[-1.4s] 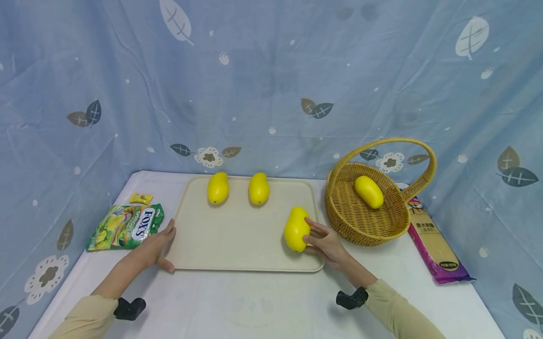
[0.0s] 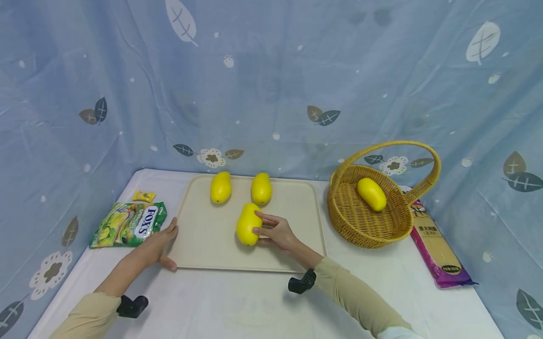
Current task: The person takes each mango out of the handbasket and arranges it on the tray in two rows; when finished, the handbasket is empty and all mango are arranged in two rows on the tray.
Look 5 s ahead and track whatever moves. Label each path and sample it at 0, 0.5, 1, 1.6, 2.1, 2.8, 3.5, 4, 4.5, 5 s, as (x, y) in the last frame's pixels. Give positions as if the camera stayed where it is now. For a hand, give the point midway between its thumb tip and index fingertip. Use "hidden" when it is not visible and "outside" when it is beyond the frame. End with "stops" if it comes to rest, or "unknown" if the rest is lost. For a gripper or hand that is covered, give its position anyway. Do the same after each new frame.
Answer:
yellow mango: (249, 224) (223, 225) (213, 226) stops
right hand: (255, 222) (227, 223) (215, 222) (218, 225) (218, 224) (263, 219) (395, 181) (388, 183) (387, 182) (376, 192)

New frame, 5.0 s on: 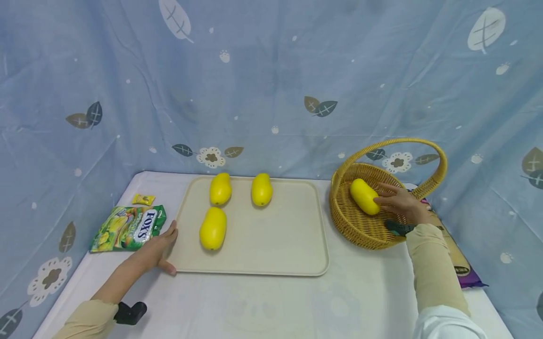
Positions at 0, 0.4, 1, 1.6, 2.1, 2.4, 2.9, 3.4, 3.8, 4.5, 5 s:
yellow mango: (365, 196) (362, 197) (361, 199) (364, 203) (364, 205) (362, 208) (351, 222) (327, 231) (312, 238) (285, 232) (261, 232)
right hand: (379, 191) (369, 190) (372, 192) (377, 197) (377, 196) (378, 198) (371, 209) (343, 220) (328, 230) (298, 225) (272, 225)

